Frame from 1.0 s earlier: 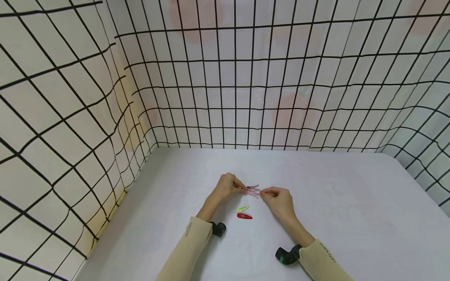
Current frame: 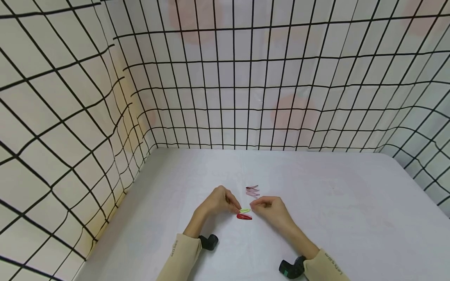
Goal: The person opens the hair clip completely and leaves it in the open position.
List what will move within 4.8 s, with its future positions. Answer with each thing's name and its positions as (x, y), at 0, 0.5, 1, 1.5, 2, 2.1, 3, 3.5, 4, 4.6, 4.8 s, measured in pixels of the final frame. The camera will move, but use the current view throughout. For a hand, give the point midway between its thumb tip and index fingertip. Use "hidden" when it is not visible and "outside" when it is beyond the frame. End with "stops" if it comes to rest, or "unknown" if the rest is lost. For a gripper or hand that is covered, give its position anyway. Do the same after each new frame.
yellow-green hair clip: (245, 211) (244, 212) (245, 210) (247, 203) (248, 199) (248, 199) (248, 203) (247, 199) (249, 198) stops
left hand: (242, 210) (243, 210) (242, 208) (247, 202) (248, 199) (248, 199) (247, 201) (247, 199) stops
right hand: (255, 206) (251, 213) (253, 210) (256, 205) (257, 201) (257, 200) (255, 204) (256, 200) (257, 198) (260, 199) (261, 199)

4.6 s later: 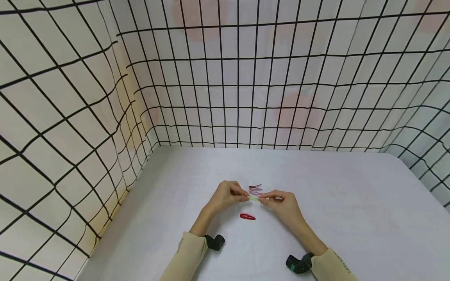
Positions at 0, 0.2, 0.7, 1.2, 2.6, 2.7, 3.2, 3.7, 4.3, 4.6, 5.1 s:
left hand: (252, 197) (252, 197) (253, 195) (253, 196) (246, 196) (245, 198) (244, 208) (245, 213) (244, 215) (244, 214) (245, 211)
right hand: (262, 198) (264, 199) (264, 199) (265, 199) (266, 196) (266, 196) (268, 199) (257, 214) stops

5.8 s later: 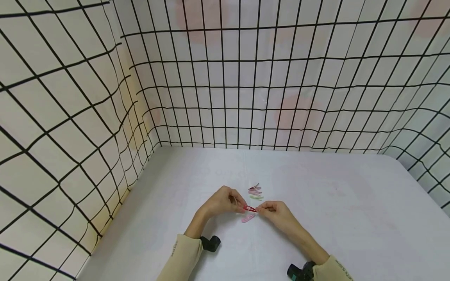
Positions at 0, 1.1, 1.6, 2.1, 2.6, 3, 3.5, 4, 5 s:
red hair clip: (251, 209) (252, 205) (251, 203) (251, 203) (252, 203) (253, 202) (253, 203) (253, 205) (256, 202)
left hand: (248, 209) (250, 204) (250, 202) (250, 201) (249, 200) (251, 202) (251, 202) (250, 203) (255, 200)
right hand: (260, 209) (258, 208) (260, 205) (259, 205) (258, 204) (260, 203) (261, 202) (260, 204) (266, 201)

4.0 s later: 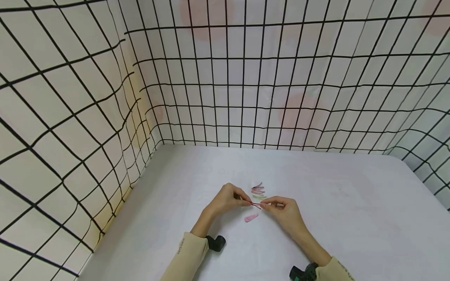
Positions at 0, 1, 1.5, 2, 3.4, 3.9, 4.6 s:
left hand: (254, 203) (258, 200) (257, 199) (256, 199) (246, 217) stops
right hand: (264, 203) (269, 200) (269, 200) (268, 200) (259, 215) stops

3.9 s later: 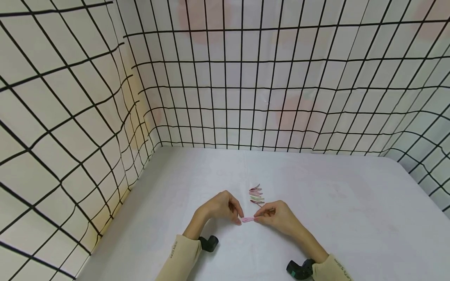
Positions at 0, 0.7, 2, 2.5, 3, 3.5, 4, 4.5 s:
light pink hair clip: (247, 220) (248, 220) (251, 211) (254, 209) stops
left hand: (244, 220) (245, 219) (248, 211) (251, 210) stops
right hand: (258, 218) (258, 219) (260, 211) stops

